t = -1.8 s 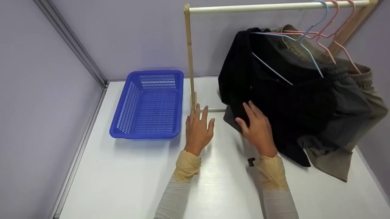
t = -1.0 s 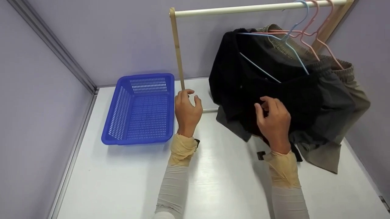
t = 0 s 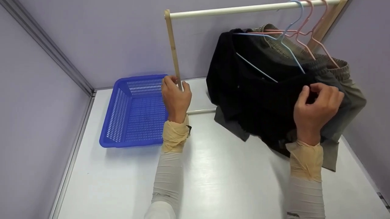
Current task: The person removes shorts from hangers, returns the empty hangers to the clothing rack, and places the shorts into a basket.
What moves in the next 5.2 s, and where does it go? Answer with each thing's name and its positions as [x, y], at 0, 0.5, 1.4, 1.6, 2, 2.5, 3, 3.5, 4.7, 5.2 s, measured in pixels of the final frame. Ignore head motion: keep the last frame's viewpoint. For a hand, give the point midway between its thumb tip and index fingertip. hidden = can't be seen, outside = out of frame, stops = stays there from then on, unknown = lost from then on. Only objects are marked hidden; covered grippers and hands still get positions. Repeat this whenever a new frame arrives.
black shorts: [262, 97] [262, 97] [261, 96] [261, 96] [261, 94] [261, 93] [262, 89] [261, 95] [258, 114] [257, 119]
light blue hanger: [276, 54] [276, 54] [274, 52] [273, 52] [272, 51] [272, 50] [273, 45] [271, 53] [252, 91] [248, 100]
left hand: [181, 80] [179, 74] [184, 66] [183, 67] [183, 68] [182, 67] [183, 67] [183, 68] [183, 69] [179, 73]
right hand: [309, 86] [309, 80] [302, 75] [302, 75] [303, 77] [304, 75] [307, 71] [307, 79] [298, 101] [295, 106]

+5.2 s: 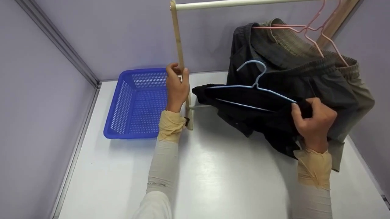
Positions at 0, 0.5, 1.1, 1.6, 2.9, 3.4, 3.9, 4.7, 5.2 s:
black shorts: [259, 116] [254, 116] [243, 117] [239, 118] [232, 123] [232, 126] [232, 126] [228, 125] [227, 124]
light blue hanger: [252, 96] [247, 102] [241, 108] [237, 111] [226, 114] [225, 116] [224, 118] [216, 118] [213, 118]
left hand: [183, 67] [190, 85] [195, 104] [192, 109] [195, 113] [208, 112] [213, 112] [205, 113] [201, 113]
right hand: [299, 104] [295, 106] [285, 108] [278, 110] [260, 109] [260, 111] [258, 108] [260, 105] [265, 104]

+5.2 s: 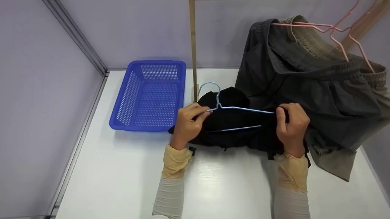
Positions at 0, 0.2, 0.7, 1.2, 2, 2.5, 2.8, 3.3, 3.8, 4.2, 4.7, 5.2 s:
black shorts: [236, 124] [237, 124] [237, 123] [239, 122] [238, 122] [237, 127] [236, 131] stops
light blue hanger: [223, 117] [222, 116] [220, 115] [218, 113] [216, 110] [218, 112] [218, 113] [218, 114] [219, 115] [221, 116] [223, 117] [225, 118]
left hand: [211, 110] [209, 110] [208, 109] [206, 107] [204, 105] [206, 107] [207, 107] [208, 108] [209, 108] [212, 108] [215, 109] [217, 111]
right hand: [279, 106] [282, 107] [290, 106] [297, 106] [293, 106] [274, 106] [263, 109] [258, 110] [281, 100] [304, 103] [268, 111] [268, 113]

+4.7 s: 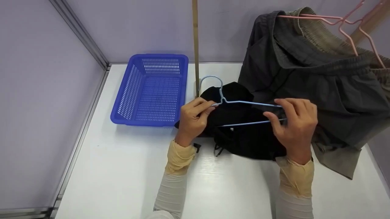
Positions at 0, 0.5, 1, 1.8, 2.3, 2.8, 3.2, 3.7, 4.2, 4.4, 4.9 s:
light blue hanger: [225, 112] [227, 114] [236, 113] [249, 111] [257, 111] [264, 111] [266, 110] [271, 110] [276, 111] [283, 109] [279, 102]
left hand: [216, 104] [219, 106] [218, 109] [210, 101] [207, 100] [205, 99] [204, 98] [203, 97] [201, 96] [201, 97] [213, 106]
right hand: [271, 106] [272, 108] [282, 108] [294, 108] [303, 107] [311, 106] [313, 105] [317, 106] [323, 107] [330, 108] [326, 105]

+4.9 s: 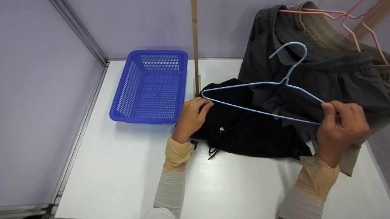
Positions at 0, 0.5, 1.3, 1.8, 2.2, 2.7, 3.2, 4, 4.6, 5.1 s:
light blue hanger: [280, 99] [285, 89] [278, 51] [261, 27] [246, 23] [230, 28] [218, 34] [210, 37] [206, 43] [206, 43]
left hand: [212, 103] [210, 96] [193, 51] [203, 47] [201, 47] stops
right hand: [327, 102] [330, 99] [316, 71] [301, 48] [286, 42] [272, 45] [258, 50] [250, 52] [269, 71] [234, 94]

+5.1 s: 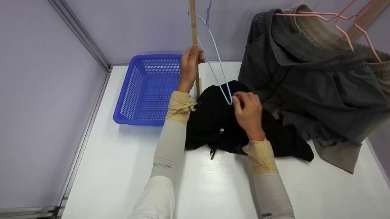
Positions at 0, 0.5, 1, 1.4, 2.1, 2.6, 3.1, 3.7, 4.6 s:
black shorts: [236, 126] [236, 126] [236, 126] [236, 126] [238, 127] [237, 128] [236, 128] [236, 128] [222, 125]
left hand: [200, 50] [200, 50] [185, 62] [138, 89] [125, 102] [121, 107] stops
right hand: [234, 95] [212, 122] [214, 125] [214, 126] [215, 128] [217, 130] [218, 131] [224, 128] [226, 120]

